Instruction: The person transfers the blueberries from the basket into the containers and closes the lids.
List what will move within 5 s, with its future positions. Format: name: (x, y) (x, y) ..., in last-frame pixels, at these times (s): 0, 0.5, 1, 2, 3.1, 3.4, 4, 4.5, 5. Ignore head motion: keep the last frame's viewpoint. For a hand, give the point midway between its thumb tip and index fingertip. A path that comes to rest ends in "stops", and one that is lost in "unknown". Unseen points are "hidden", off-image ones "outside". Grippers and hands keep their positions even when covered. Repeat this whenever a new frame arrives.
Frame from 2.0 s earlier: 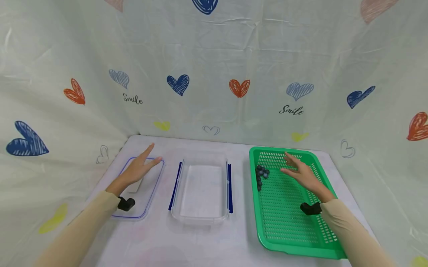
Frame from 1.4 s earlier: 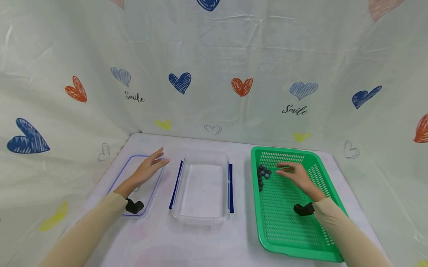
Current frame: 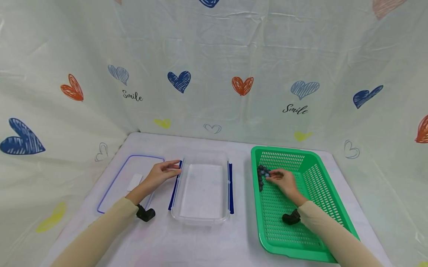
light blue blueberry: (267, 175) (267, 175) (269, 172) (272, 162) (257, 152) (248, 151) (234, 152) (226, 156) (218, 161)
right hand: (267, 178) (267, 177) (269, 173) (272, 163) (256, 153) (248, 152) (234, 153) (225, 157) (216, 162)

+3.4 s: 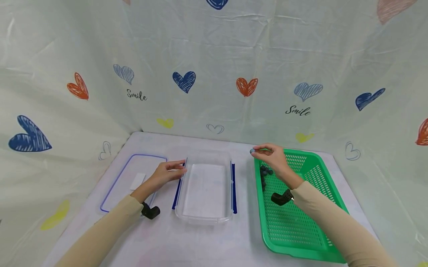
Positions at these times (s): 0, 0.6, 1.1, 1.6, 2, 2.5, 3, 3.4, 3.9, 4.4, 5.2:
light blue blueberry: (252, 151) (238, 152) (230, 156) (221, 161) (185, 209) stops
right hand: (252, 152) (238, 153) (228, 157) (220, 162) (221, 161) (229, 156) (241, 155) (251, 157) (261, 165) (264, 177) (264, 188)

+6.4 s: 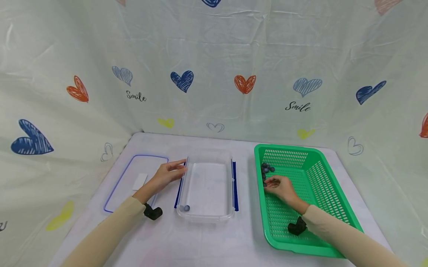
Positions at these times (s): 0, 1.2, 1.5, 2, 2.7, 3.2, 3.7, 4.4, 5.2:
dark blueberry: (265, 185) (266, 166) (265, 157) (253, 153) (233, 150) (220, 150) (189, 186) stops
right hand: (264, 188) (270, 165) (267, 159) (254, 155) (236, 152) (227, 153) (228, 152) (243, 151) (261, 157)

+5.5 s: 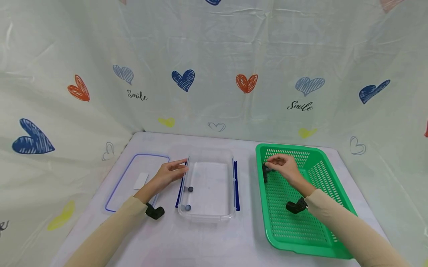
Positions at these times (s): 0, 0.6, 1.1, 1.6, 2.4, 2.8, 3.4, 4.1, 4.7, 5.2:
dark blueberry: (265, 180) (265, 180) (265, 180) (265, 180) (266, 179) (266, 179) (268, 175) (274, 170) (278, 168) (275, 163)
right hand: (266, 163) (267, 175) (266, 181) (265, 183) (265, 182) (265, 182) (269, 179) (276, 173) (280, 169) (278, 165)

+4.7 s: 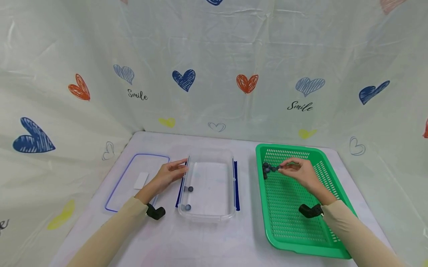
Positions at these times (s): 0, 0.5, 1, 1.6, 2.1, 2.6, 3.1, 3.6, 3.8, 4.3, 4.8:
dark blueberry: (278, 168) (275, 163) (265, 157) (249, 153) (236, 156) (227, 161) (222, 164) (191, 199) stops
right hand: (280, 169) (278, 165) (269, 159) (252, 154) (238, 157) (228, 162) (222, 165) (229, 159) (233, 156) (246, 153) (260, 153)

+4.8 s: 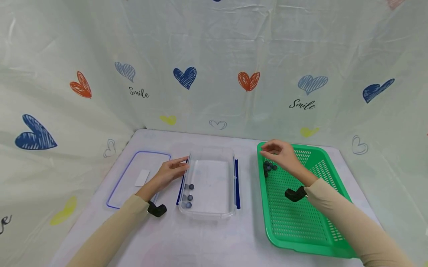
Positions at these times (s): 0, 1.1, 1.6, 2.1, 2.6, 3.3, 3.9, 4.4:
right hand: (261, 152) (269, 164) (268, 170) (267, 175) (265, 177) (267, 178) (267, 177) (271, 171)

